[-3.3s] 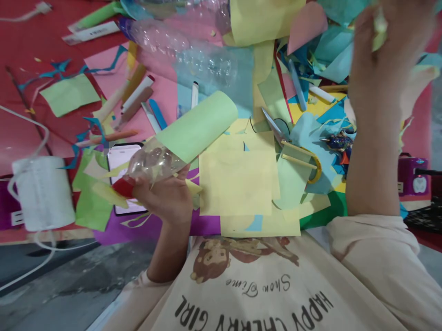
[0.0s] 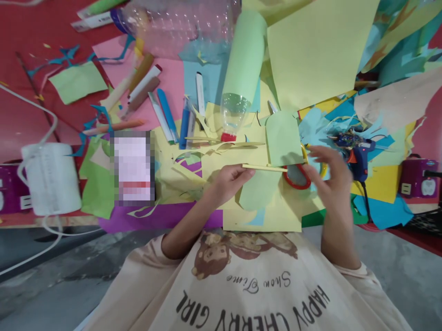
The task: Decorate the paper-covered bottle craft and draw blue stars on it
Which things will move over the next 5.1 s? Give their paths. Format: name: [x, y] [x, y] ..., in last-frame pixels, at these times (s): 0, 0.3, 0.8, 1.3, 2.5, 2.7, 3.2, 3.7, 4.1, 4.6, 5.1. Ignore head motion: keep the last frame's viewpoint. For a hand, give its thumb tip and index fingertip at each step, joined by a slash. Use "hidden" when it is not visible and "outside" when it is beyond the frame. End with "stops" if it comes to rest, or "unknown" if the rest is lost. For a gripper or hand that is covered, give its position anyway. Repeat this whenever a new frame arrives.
rounded green paper wing with folded tab: hidden [255, 181] [255, 181] [254, 180] [249, 174] stops
dark blue hot glue gun: [357, 151] [356, 148] [358, 150] hidden [300, 177] [294, 178] [292, 178] [294, 177] [295, 176] [297, 175] [300, 174]
right hand: [306, 165]/[307, 154] [348, 161]/[359, 149] [348, 163]/[363, 161] unknown

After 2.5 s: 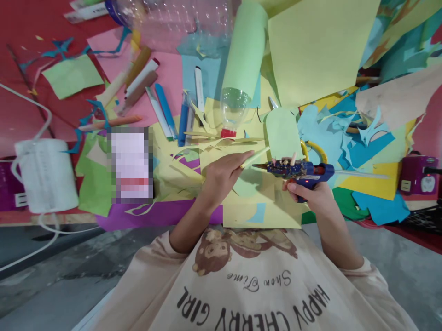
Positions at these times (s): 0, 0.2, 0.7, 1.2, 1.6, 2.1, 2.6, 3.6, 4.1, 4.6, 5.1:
dark blue hot glue gun: [301, 174] [295, 174] [293, 175] [295, 173] [296, 172] [298, 172] [301, 171] [305, 169] [307, 168] [310, 167] [313, 165]
right hand: [282, 183]/[289, 189] [276, 184]/[286, 191] [272, 184]/[285, 189] [276, 182]/[287, 190] [276, 181]/[290, 188] [279, 180]/[291, 188] [282, 178]/[290, 184] [286, 178]/[295, 186] [287, 176]/[296, 186] [290, 176]/[296, 181] [294, 174]/[300, 182]

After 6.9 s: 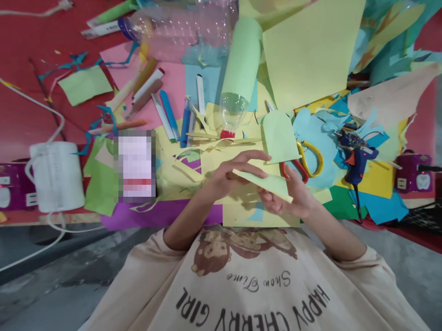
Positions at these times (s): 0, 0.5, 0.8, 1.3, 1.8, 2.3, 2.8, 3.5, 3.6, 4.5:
plastic bottle wrapped in green paper with red cap: [240, 74] [240, 74] [242, 71] [249, 134] [243, 138] [245, 136] stops
rounded green paper wing with folded tab: [266, 184] [308, 154] [326, 134] [329, 138] [318, 137] [298, 124] [295, 124] [293, 126] stops
left hand: [252, 180]/[266, 177] [220, 132]/[229, 118] [244, 94]/[231, 71] [264, 158]/[250, 117] [257, 164]/[242, 125] [251, 159]/[242, 122] [245, 166]/[237, 119] [246, 160]/[238, 119] stops
right hand: [284, 163]/[265, 193] [304, 158]/[300, 163] [304, 145]/[309, 142] [308, 147]/[313, 139] [299, 145]/[305, 143] [275, 130]/[281, 127] [271, 132]/[274, 131] [267, 135]/[269, 131] [267, 135]/[269, 133] [266, 136]/[268, 135]

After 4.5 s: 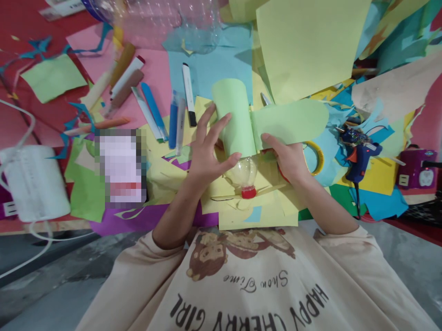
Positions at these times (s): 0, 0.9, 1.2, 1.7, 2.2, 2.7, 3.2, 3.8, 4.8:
plastic bottle wrapped in green paper with red cap: [236, 133] [237, 134] [236, 134] [237, 134] [237, 134] [237, 124] [239, 106] [236, 80] [236, 80]
rounded green paper wing with folded tab: [290, 123] [286, 124] [288, 124] [290, 125] [289, 127] [291, 114] [281, 111] [280, 89] [280, 89]
rounded green paper wing with folded tab: [275, 136] [275, 136] [275, 136] [275, 136] [275, 136] [275, 136] [279, 148] [321, 183] [254, 192]
left hand: [241, 164]/[230, 115] [242, 160]/[231, 115] [242, 161]/[232, 116] [242, 160]/[231, 115] [244, 162]/[233, 116] [243, 144]/[233, 106] [252, 145]/[245, 112] [232, 125]/[234, 101] [255, 179]/[250, 172]
right hand: [262, 134]/[265, 132] [258, 138]/[268, 151] [259, 139]/[268, 154] [259, 140]/[268, 155] [259, 140]/[267, 154] [282, 158]/[278, 152] [293, 160]/[286, 160] [345, 164]/[346, 160] [320, 165]/[318, 158]

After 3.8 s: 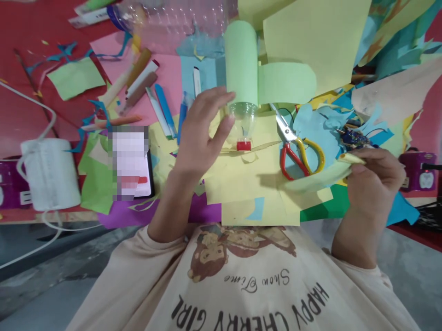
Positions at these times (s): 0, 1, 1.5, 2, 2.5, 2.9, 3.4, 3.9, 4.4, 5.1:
rounded green paper wing with folded tab: [321, 176] [259, 184] [255, 178] [256, 176] [252, 167] [255, 159] [255, 158] [255, 158] [253, 160] [251, 166]
dark blue hot glue gun: [356, 140] [356, 140] [339, 150] [322, 159] [306, 168] [291, 175] [288, 175] [290, 173] [294, 172] [297, 170]
left hand: [239, 121]/[241, 101] [258, 175]/[253, 170] [255, 164]/[248, 176] [256, 162]/[246, 174] [243, 159]/[254, 151] [234, 165]/[257, 152] [233, 166]/[256, 153] [235, 164]/[256, 152] [238, 162]/[255, 151] [239, 162]/[254, 150]
right hand: [345, 162]/[346, 159] [321, 164]/[319, 157] unknown

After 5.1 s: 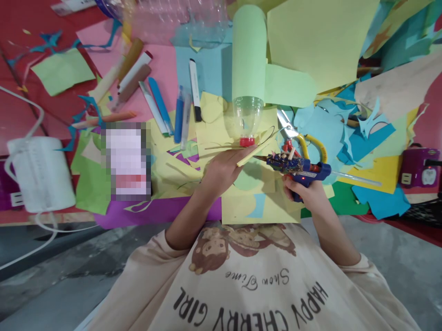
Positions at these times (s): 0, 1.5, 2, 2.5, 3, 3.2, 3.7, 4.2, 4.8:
dark blue hot glue gun: [299, 168] [306, 164] [307, 165] [307, 163] [309, 161] [310, 160] stops
right hand: [282, 182]/[288, 186] [288, 178]/[293, 185] [287, 178]/[291, 182] [289, 177]/[294, 180] [291, 176]/[294, 180] [291, 177]/[295, 180] [293, 175]/[297, 179] [294, 175]/[298, 177] [294, 173]/[296, 176]

